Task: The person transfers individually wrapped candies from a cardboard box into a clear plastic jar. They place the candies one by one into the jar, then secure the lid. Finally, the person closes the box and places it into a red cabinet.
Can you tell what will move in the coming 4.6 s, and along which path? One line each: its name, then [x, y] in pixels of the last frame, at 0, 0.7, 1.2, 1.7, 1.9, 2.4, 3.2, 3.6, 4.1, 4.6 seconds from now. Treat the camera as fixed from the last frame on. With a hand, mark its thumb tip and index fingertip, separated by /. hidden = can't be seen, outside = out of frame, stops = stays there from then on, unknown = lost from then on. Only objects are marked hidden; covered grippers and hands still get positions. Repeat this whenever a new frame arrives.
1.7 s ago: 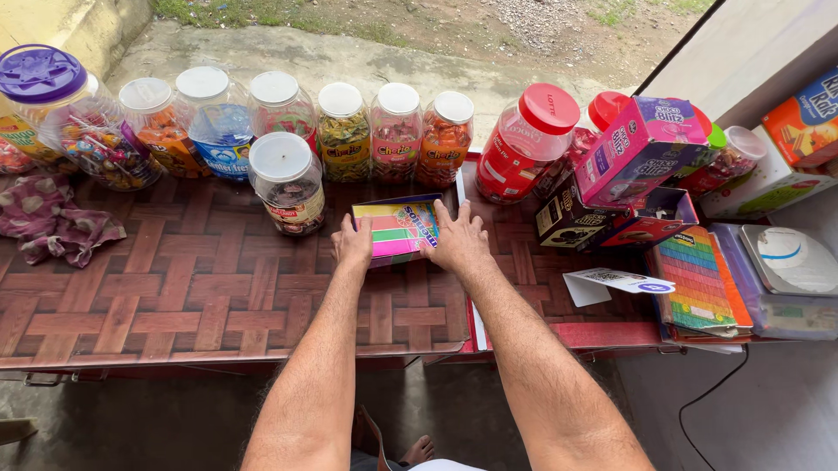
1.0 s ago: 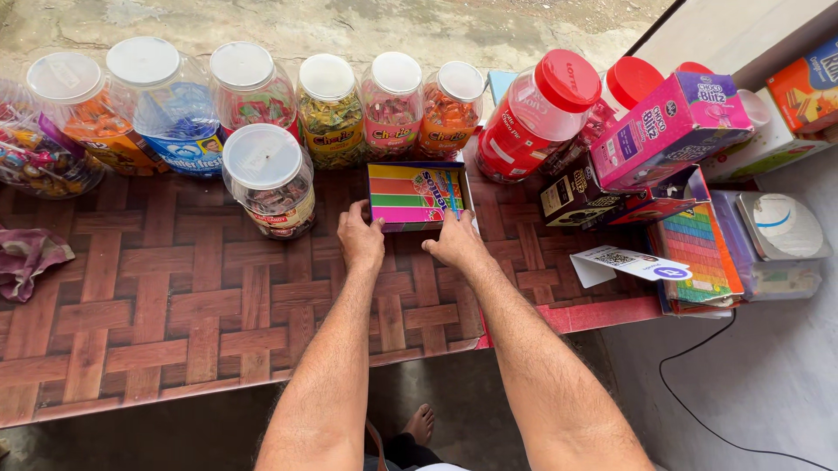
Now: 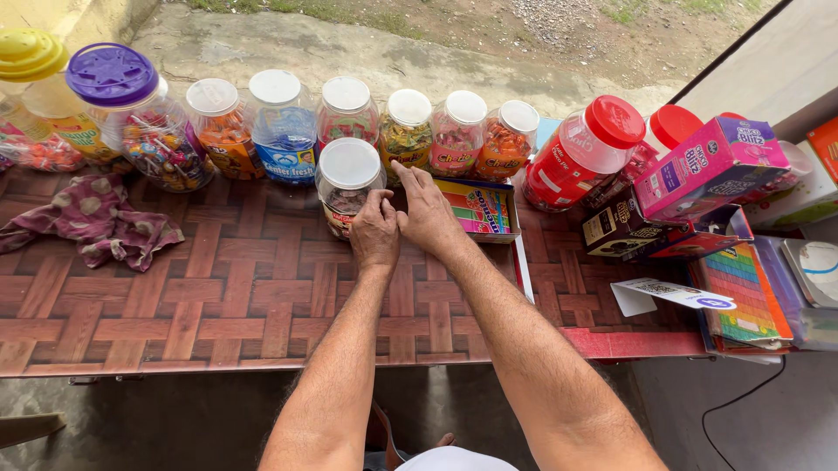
colorful Mentos cardboard box: [474, 211] [474, 211] [474, 211] [474, 211] [464, 200] [459, 226] [409, 297] [386, 353] outside outside
left hand: [387, 199]/[389, 194] [373, 175]/[331, 143] [371, 174]/[327, 147] [379, 206]/[356, 201] [436, 242]/[423, 222] [439, 244]/[385, 246] [395, 279]/[354, 243] [362, 337]/[326, 285] outside/[216, 401] outside
right hand: [399, 212]/[397, 160] [366, 175]/[374, 150] [368, 174]/[370, 148] [430, 223]/[440, 186] [459, 244]/[467, 217] [470, 249]/[468, 245] [416, 347]/[437, 279] [381, 363]/[423, 321] outside/[319, 437] outside

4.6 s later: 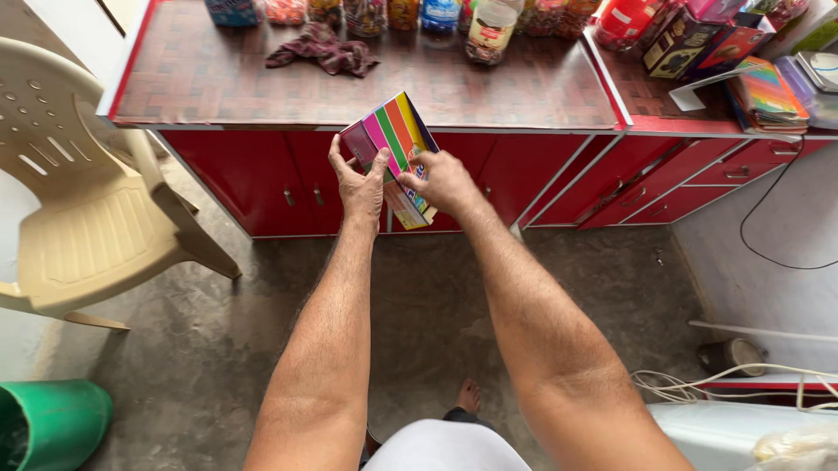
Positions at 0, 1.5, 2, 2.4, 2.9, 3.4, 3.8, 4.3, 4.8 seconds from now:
colorful Mentos cardboard box: [395, 157] [312, 245] [320, 263] [323, 267] [323, 284] [312, 296] [312, 285] [331, 267] [349, 233]
red cabinet door with metal handle: [330, 187] [330, 187] [398, 194] [394, 183] [407, 178] [404, 177] [464, 183] stops
left hand: [387, 153]/[334, 138] [300, 250]/[281, 244] [297, 257]/[288, 252] [298, 263]/[288, 258] [290, 270]/[284, 268] [283, 278]/[274, 277] [283, 274]/[275, 270] [309, 272]/[299, 266] [325, 238]/[318, 231]
right hand: [399, 180]/[412, 167] [311, 246]/[324, 227] [321, 230]/[330, 213] [316, 227]/[326, 210] [353, 263]/[366, 259] [333, 293]/[333, 282] [320, 286]/[339, 270] [346, 277]/[357, 263] [367, 247]/[370, 241]

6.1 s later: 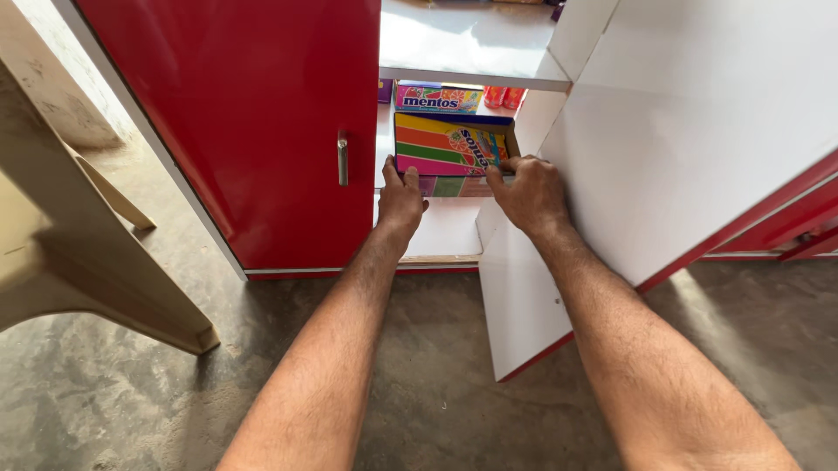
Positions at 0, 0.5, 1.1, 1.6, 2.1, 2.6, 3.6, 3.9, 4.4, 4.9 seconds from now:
colorful Mentos cardboard box: [453, 153] [439, 137] [437, 144] [430, 121] [444, 117] [445, 114] [497, 68] [510, 53] [485, 68] [475, 103]
left hand: [407, 164]/[390, 153] [409, 146]/[381, 133] [429, 161]/[404, 132] [408, 143]/[398, 128] [424, 121]/[413, 108] [417, 139]/[416, 93] [469, 73]/[449, 45] [480, 63]/[460, 35] [452, 84]/[445, 53] [453, 115]/[432, 91]
right hand: [489, 166]/[502, 165] [456, 144]/[464, 143] [444, 167]/[453, 145] [443, 151]/[454, 133] [480, 101]/[480, 88] [461, 135]/[492, 103] [527, 83]/[551, 59] [544, 51]/[566, 34] [518, 62]/[539, 51] [506, 93]/[518, 99]

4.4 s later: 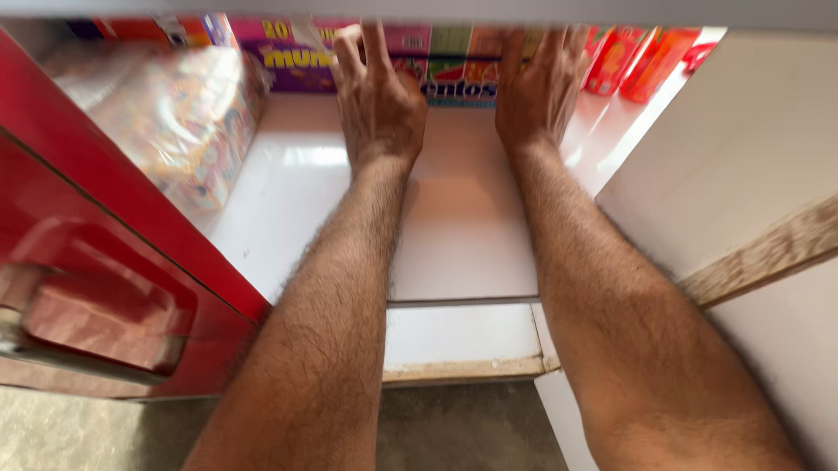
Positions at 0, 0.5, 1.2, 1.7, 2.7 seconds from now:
colorful Mentos cardboard box: [452, 42] [441, 107] [449, 116] [448, 152] [461, 88]
left hand: [395, 73]/[374, 15] [406, 127]/[367, 88] [387, 127]/[352, 108] [370, 186]/[350, 160] [423, 125]/[402, 77]
right hand: [512, 26]/[550, 5] [494, 86]/[515, 95] [524, 119]/[559, 103] [505, 166]/[534, 144] [486, 97]/[522, 66]

